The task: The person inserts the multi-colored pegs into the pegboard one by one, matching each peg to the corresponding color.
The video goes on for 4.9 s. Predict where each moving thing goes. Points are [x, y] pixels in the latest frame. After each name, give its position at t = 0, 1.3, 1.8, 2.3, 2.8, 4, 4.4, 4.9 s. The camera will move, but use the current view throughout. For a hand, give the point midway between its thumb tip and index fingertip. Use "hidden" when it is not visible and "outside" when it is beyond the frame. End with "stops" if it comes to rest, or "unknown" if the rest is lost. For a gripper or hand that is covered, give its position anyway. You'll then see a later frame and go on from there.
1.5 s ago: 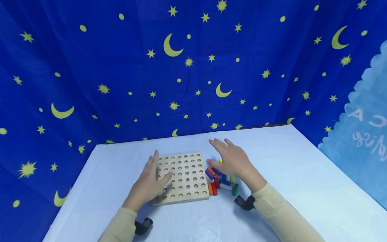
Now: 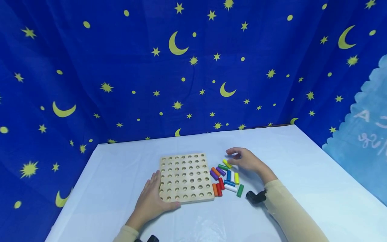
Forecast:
yellow peg: [227, 163] [226, 154] [207, 147] [197, 151] stops
right hand: [225, 157] [223, 157] [205, 150] [195, 154] [195, 156] [234, 169] [236, 176] [236, 176]

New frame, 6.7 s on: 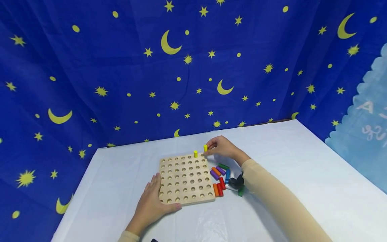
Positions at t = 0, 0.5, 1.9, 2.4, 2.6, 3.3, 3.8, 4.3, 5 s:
green peg: [223, 166] [223, 166] [222, 165] [223, 163] [222, 163] [212, 152] [202, 152] [197, 154] [196, 155]
right hand: [204, 152] [200, 155] [221, 163] [222, 166] [221, 166] [210, 156] [200, 156] [195, 159] [194, 160]

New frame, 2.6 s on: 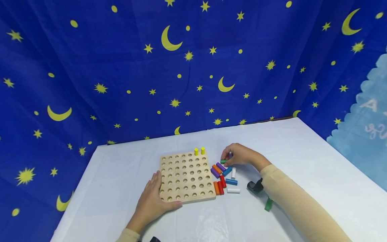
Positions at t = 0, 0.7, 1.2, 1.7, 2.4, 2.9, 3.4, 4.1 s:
green peg: [223, 161] [213, 150] [202, 150] [198, 153] [196, 153] [196, 153] [196, 155] [197, 157]
right hand: [222, 164] [210, 154] [200, 154] [196, 157] [195, 158] [195, 158] [196, 159] [228, 164]

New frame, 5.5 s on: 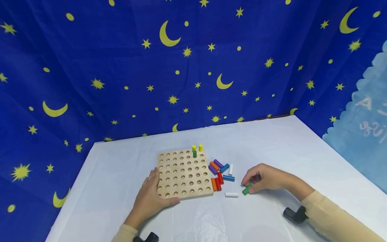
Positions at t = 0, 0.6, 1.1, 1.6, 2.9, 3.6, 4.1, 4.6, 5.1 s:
green peg: [247, 190] [239, 168] [217, 148] [202, 149] stops
white peg: [230, 169] [230, 169] [230, 169] [230, 169] [230, 169] [233, 168] [232, 164] [220, 154] [203, 154]
right hand: [244, 189] [237, 171] [215, 153] [201, 153] [226, 167] [231, 170] [229, 167] [217, 157] [201, 157]

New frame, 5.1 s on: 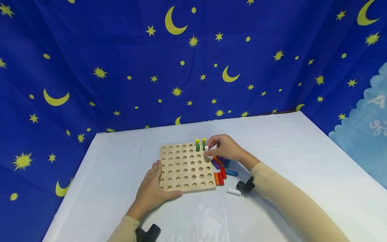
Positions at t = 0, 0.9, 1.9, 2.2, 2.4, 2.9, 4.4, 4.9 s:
white peg: [206, 149] [198, 152] stops
white peg: [234, 192] [234, 192] [234, 192] [234, 192] [233, 193] [235, 191] [209, 150] [206, 152]
right hand: [204, 152] [196, 155] [223, 173] [228, 189] [228, 193] [231, 195] [207, 153] [204, 154]

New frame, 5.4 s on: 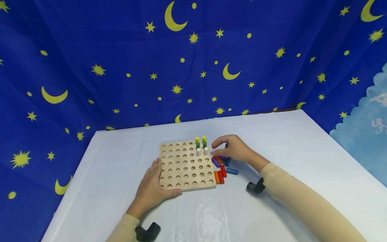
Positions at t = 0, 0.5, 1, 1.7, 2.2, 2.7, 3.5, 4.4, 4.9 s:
blue peg: [227, 162] [227, 162] [228, 160] [230, 161] [229, 159] [219, 153] [200, 156] stops
right hand: [211, 152] [226, 158] [226, 159] [229, 163] [228, 162] [217, 157] [197, 160] stops

